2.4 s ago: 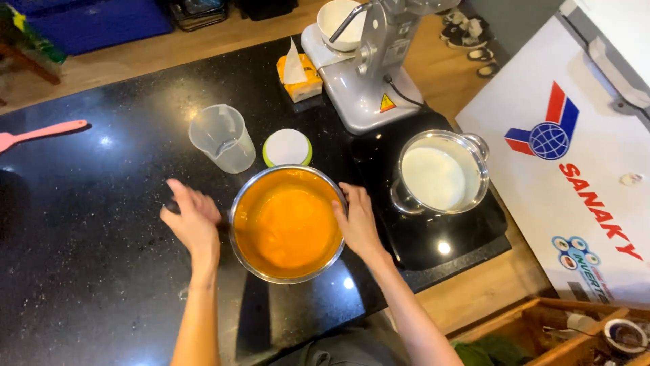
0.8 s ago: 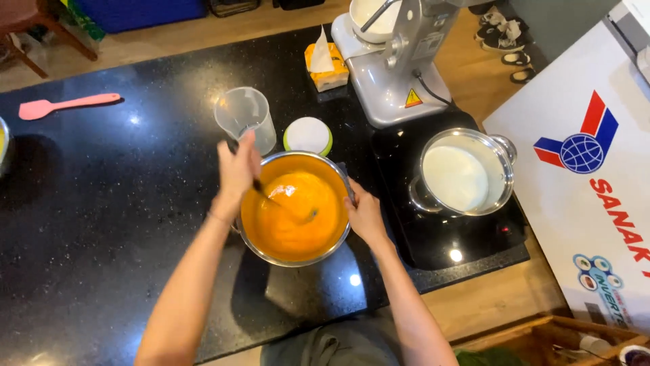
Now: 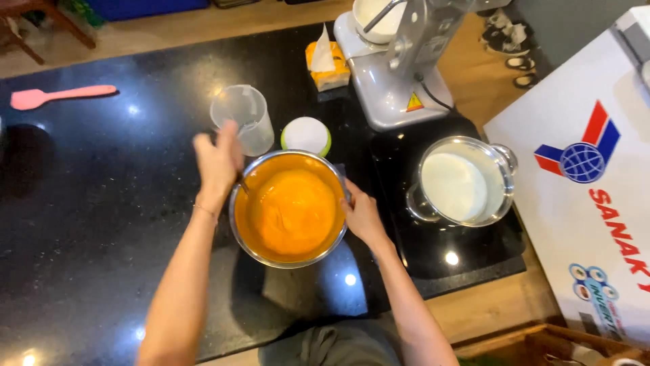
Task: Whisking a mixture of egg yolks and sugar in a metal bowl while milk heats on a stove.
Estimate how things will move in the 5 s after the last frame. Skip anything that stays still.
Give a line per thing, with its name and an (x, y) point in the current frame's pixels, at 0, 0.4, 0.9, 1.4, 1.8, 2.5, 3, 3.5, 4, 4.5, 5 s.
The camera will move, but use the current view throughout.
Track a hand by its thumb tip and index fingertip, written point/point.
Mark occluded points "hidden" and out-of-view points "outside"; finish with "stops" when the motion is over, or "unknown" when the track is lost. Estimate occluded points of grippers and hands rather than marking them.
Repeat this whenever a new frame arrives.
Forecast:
metal bowl of egg yolk mixture: (290, 209) (295, 208) (291, 208) (291, 207) (289, 210) (293, 194) (317, 186) (308, 235) (308, 224) stops
black-handled wire whisk: (246, 189) (266, 178) (264, 178) (261, 190) (226, 177) (351, 242) (351, 242) (332, 260) (307, 236) (309, 220) (293, 199)
dark gray cloth: (340, 172) (340, 172) (340, 172) (340, 172) (340, 172) (306, 249) (314, 238) hidden hidden hidden hidden
left hand: (237, 131)/(233, 157) (214, 138)/(221, 164) (222, 127)/(224, 156) (222, 133)/(224, 162) (214, 124)/(218, 149) (291, 272)/(286, 257) (322, 257)/(324, 242) (246, 276)/(243, 267) (248, 208)/(258, 203) stops
right hand: (341, 201)/(344, 180) (343, 198)/(344, 175) (342, 195)/(342, 173) (341, 196)/(343, 173) (340, 199)/(340, 178) (348, 202)/(345, 182) (374, 205)/(377, 178) (373, 221)/(369, 213) (372, 175)/(367, 188) (363, 165)/(360, 177) (312, 141)/(314, 168)

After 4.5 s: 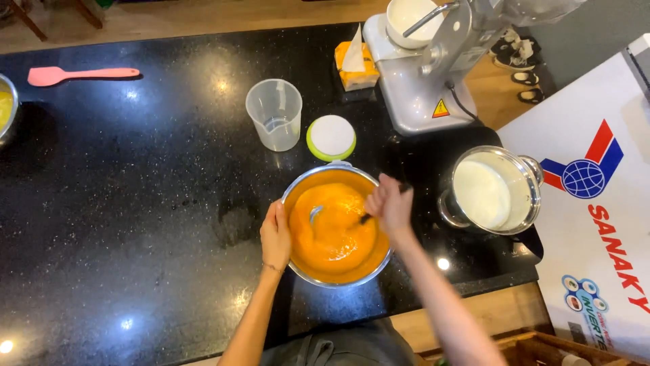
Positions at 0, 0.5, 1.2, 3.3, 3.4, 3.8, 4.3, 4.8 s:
metal bowl of egg yolk mixture: (337, 225) (337, 225) (337, 223) (389, 240) (389, 240) (389, 240) (336, 231) (342, 230)
black-handled wire whisk: (363, 220) (356, 199) (388, 252) (372, 252) stops
right hand: (396, 170)/(392, 181) (355, 143)/(354, 170) (421, 198)/(413, 227) (514, 236)/(523, 236) (519, 237)/(524, 237) (519, 252)/(539, 256) (471, 259)/(486, 265) (471, 262)/(488, 265)

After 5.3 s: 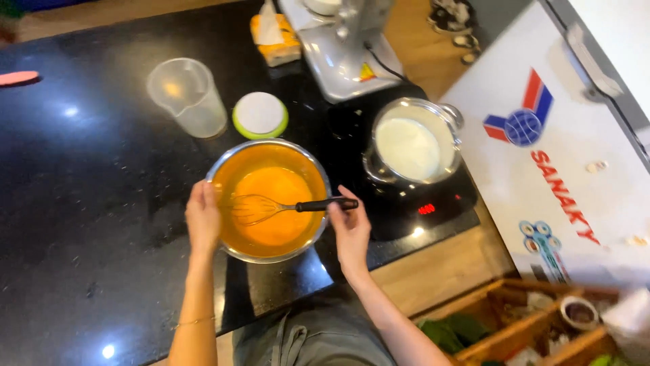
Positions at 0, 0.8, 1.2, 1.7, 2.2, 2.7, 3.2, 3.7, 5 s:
black-handled wire whisk: (296, 207) (280, 168) (293, 157) (288, 176) (281, 180) (266, 170) (269, 171) (231, 173) (256, 182)
left hand: (205, 184)/(212, 181) (209, 182)/(215, 177) (209, 184)/(216, 179) (208, 181)/(216, 176) (207, 181)/(215, 175) (212, 179)/(218, 173) (217, 173)/(205, 152) (155, 151)/(187, 185) (210, 118)/(215, 139)
right hand: (333, 206)/(339, 190) (316, 122)/(321, 155) (324, 112)/(328, 141) (323, 115)/(334, 149) (297, 104)/(305, 132) (289, 112)/(302, 145) (252, 129)/(260, 139) (324, 176)/(328, 159) (325, 172)/(321, 152)

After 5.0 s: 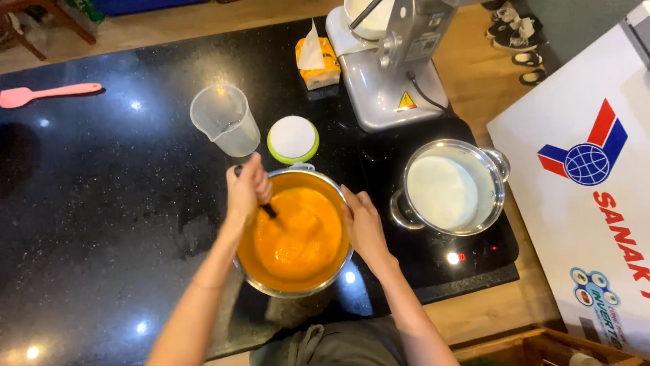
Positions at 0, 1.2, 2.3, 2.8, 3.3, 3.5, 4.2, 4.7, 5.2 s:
metal bowl of egg yolk mixture: (295, 232) (296, 232) (293, 237) (295, 238) (297, 233) (297, 233) (305, 234) (303, 230) (306, 225)
black-handled wire whisk: (273, 215) (279, 207) (264, 217) (245, 210) (303, 244) (323, 231) (337, 246) (331, 238) (339, 241)
left hand: (231, 151)/(236, 170) (244, 146)/(243, 176) (199, 156)/(222, 173) (188, 157)/(216, 175) (352, 289)/(342, 273) (330, 321)/(327, 300) (245, 282)/(236, 263) (246, 279)/(240, 265) (251, 271)/(241, 258)
right hand: (346, 207)/(343, 186) (346, 206)/(344, 186) (343, 207)/(340, 188) (345, 207)/(342, 187) (331, 239)/(324, 253) (340, 241)/(337, 229) (363, 256)/(351, 244) (359, 256)/(366, 254) (366, 251)/(350, 238)

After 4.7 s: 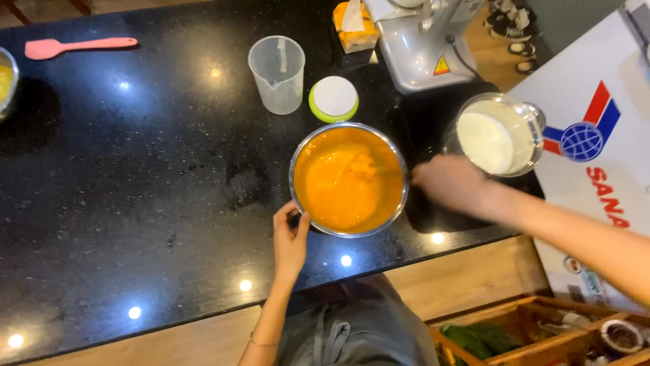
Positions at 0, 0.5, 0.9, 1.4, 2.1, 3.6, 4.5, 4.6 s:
black-handled wire whisk: (394, 172) (396, 179) (390, 155) (394, 152) (399, 171) (319, 177) (328, 203) (316, 168)
left hand: (306, 215)/(297, 204) (312, 207)/(300, 197) (314, 210)/(303, 197) (317, 209)/(302, 195) (317, 208)/(302, 194) (308, 197)/(310, 192) (297, 171)/(291, 171) (297, 174)/(291, 174)
right hand: (422, 185)/(426, 186) (422, 186)/(405, 177) (414, 154)/(391, 148) (416, 153)/(399, 152) (418, 168)/(419, 167) (416, 178)/(424, 160) (406, 185)/(413, 164) (406, 185)/(413, 164)

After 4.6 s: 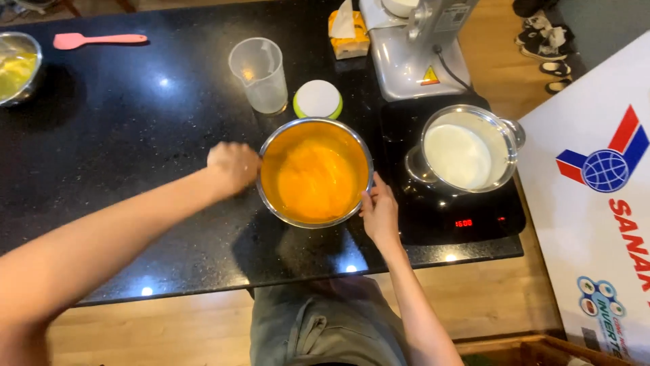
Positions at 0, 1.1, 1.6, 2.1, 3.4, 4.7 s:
black-handled wire whisk: (274, 170) (292, 205) (294, 194) (279, 191) (264, 156) (285, 186)
left hand: (253, 174)/(249, 173) (261, 183)/(256, 176) (282, 190)/(291, 187) (257, 160)/(250, 159) (252, 174)/(241, 167) (257, 171)/(260, 170)

